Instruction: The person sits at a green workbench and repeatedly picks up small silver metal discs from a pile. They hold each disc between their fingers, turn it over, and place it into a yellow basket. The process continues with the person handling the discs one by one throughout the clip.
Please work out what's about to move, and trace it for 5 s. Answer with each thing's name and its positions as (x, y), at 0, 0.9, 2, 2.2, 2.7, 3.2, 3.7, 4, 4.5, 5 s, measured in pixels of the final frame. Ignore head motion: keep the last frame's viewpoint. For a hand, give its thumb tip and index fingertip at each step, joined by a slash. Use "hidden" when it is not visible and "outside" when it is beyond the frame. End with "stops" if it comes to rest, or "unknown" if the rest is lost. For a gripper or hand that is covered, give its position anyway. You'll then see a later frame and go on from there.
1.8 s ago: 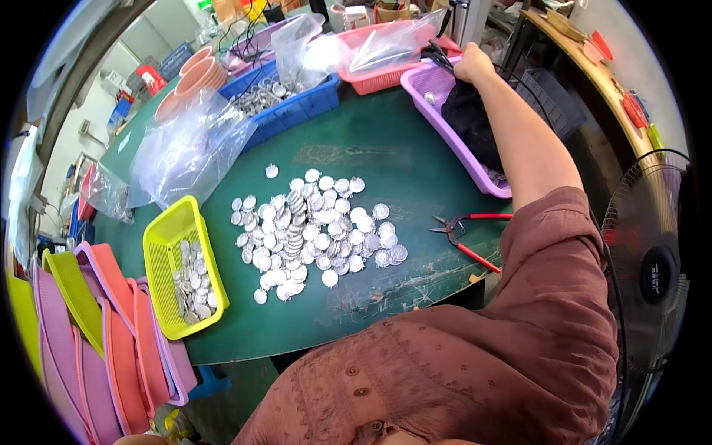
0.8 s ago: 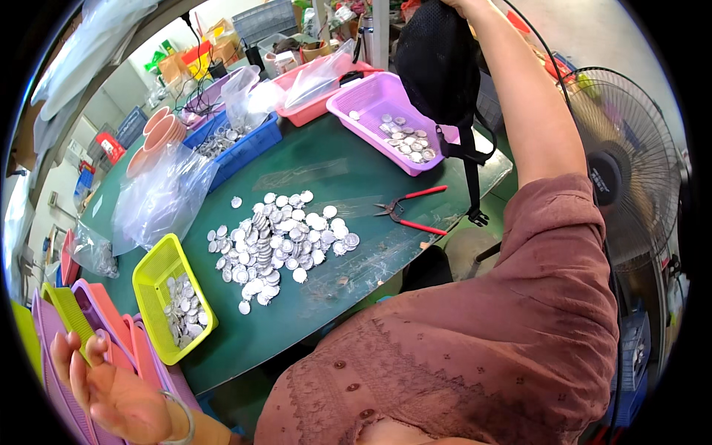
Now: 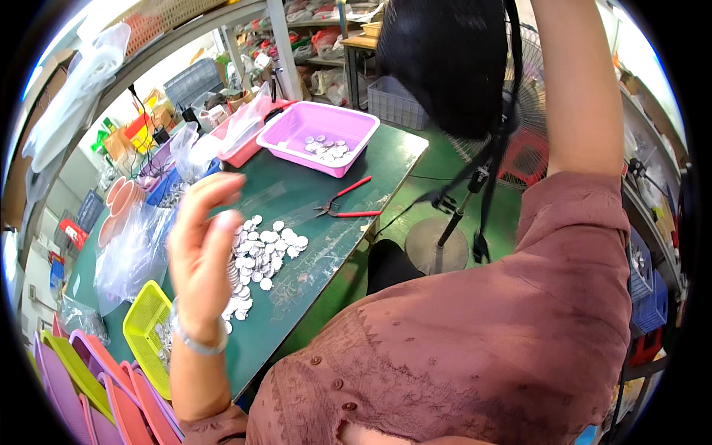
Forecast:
black waist bag with straps: (443, 61) (469, 240) hidden hidden hidden hidden hidden hidden hidden hidden
left hand: (233, 216)/(237, 184) (461, 210)/(464, 187) (302, 411)/(304, 413) outside outside (312, 438)/(312, 437) (305, 433)/(304, 431) (305, 432)/(303, 430) (305, 432)/(302, 429) (312, 443)/(308, 440)

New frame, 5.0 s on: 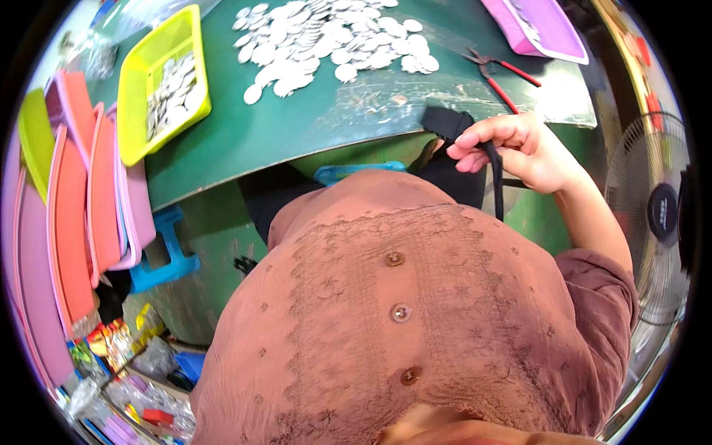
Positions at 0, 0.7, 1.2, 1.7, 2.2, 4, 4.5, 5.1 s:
left hand: (253, 274)/(251, 268) (246, 252)/(249, 239) (262, 252)/(259, 249) (256, 223)/(281, 241) (250, 223)/(298, 226) unknown
right hand: (498, 158)/(462, 145) (354, 159)/(331, 147) (321, 198)/(317, 187) (312, 205)/(312, 190) (317, 217)/(314, 200) unknown

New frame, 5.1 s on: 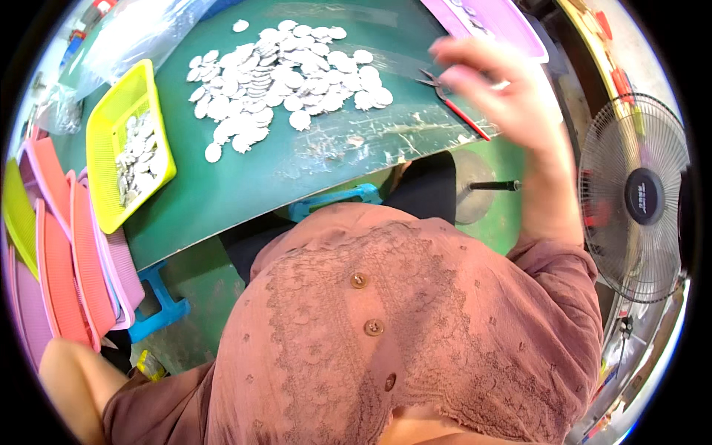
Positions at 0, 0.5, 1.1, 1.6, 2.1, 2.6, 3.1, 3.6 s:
small silver metal disc: (383, 97) (383, 97) (383, 97) (376, 98) (327, 94) (264, 117) (261, 107) (256, 117)
right hand: (471, 77)/(460, 52) (451, 97)/(454, 70) (468, 103)/(477, 79) (398, 108)/(392, 84) (333, 112)/(342, 90) (290, 117)/(286, 107) (288, 107)/(286, 103) (314, 104)/(309, 93)

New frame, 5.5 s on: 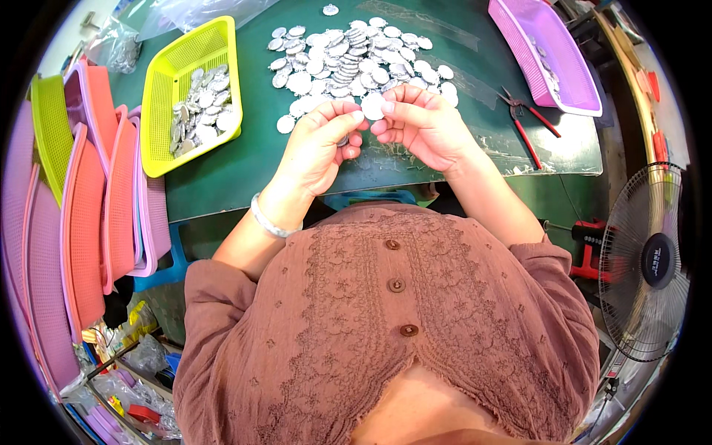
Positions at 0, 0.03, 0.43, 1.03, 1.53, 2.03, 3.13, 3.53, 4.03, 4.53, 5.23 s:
small silver metal disc: (374, 107) (372, 107) (374, 104) (354, 109) (337, 140) (346, 136) (349, 134) (344, 135) (331, 149) (337, 148) (344, 147)
small silver metal disc: hidden hidden hidden hidden hidden (387, 92) (361, 104) (356, 106) (337, 137) (341, 133) (347, 133)
left hand: (358, 113)/(359, 112) (358, 112)/(359, 111) (357, 109)/(362, 109) (334, 103)/(354, 111) (342, 111)/(353, 118) (357, 104)/(367, 109) (344, 101)/(371, 104) (341, 103)/(374, 102) (336, 112)/(350, 117) (349, 101)/(354, 104) (343, 104)/(362, 110)
right hand: (390, 103)/(387, 102) (389, 103)/(386, 101) (385, 104)/(383, 101) (413, 98)/(409, 87) (395, 93)/(400, 79) (396, 101)/(391, 84) (386, 116)/(388, 81) (412, 96)/(411, 74) (383, 84)/(388, 69) (368, 114)/(372, 96) (368, 123)/(366, 111)

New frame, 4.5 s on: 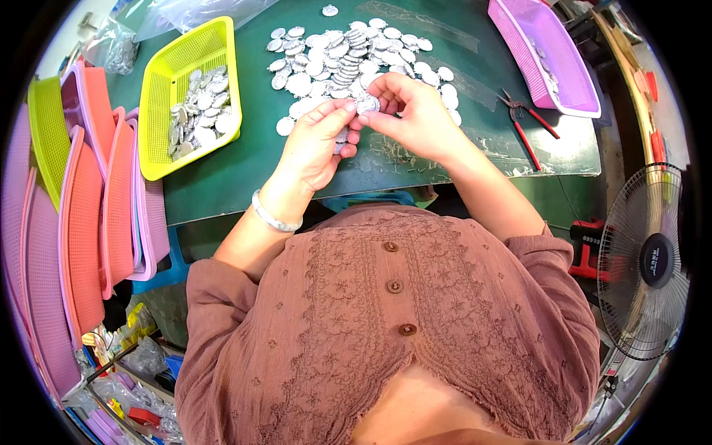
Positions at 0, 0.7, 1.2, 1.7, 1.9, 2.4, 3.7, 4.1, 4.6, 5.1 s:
small silver metal disc: (367, 106) (360, 113) (343, 113) (174, 79) (186, 75) hidden hidden hidden hidden hidden
small silver metal disc: hidden hidden hidden hidden hidden (389, 71) (349, 111) (334, 137) (346, 146) (350, 143)
left hand: (349, 103)/(355, 106) (343, 106)/(363, 112) (326, 102)/(356, 102) (178, 78)/(184, 69) (188, 78)/(193, 69) (275, 82)/(274, 67) (331, 102)/(357, 98) (332, 112)/(340, 122) (352, 107)/(370, 119) (363, 116)/(358, 112)
right hand: (368, 116)/(372, 98) (369, 125)/(367, 113) (397, 100)/(397, 86) (380, 86)/(369, 71) (380, 84)/(369, 73) (384, 77)/(384, 76) (400, 103)/(399, 88) (394, 98)/(398, 84) (383, 106)/(377, 100) (388, 118)/(385, 86)

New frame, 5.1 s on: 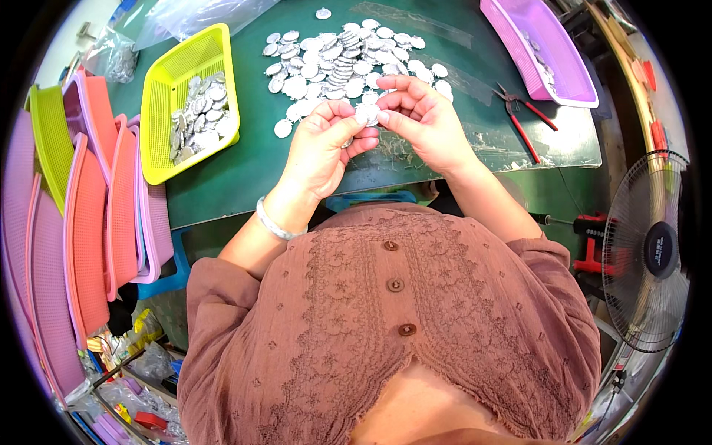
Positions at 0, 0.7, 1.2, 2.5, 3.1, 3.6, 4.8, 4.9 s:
small silver metal disc: (367, 115) (360, 114) (354, 116) (349, 144) (342, 137) (345, 142) hidden hidden
small silver metal disc: hidden hidden hidden (372, 115) (355, 112) (358, 117) hidden hidden
left hand: (358, 115)/(353, 112) (342, 108)/(365, 108) (334, 107)/(362, 109) (360, 117)/(364, 113) (339, 108)/(362, 107) (347, 112)/(363, 111) (283, 93)/(282, 78) (318, 103)/(322, 92)
right hand: (383, 116)/(378, 85) (389, 110)/(391, 77) (405, 107)/(404, 77) (387, 115)/(384, 88) (401, 105)/(401, 76) (388, 118)/(382, 87) (436, 80)/(416, 53) (436, 84)/(416, 55)

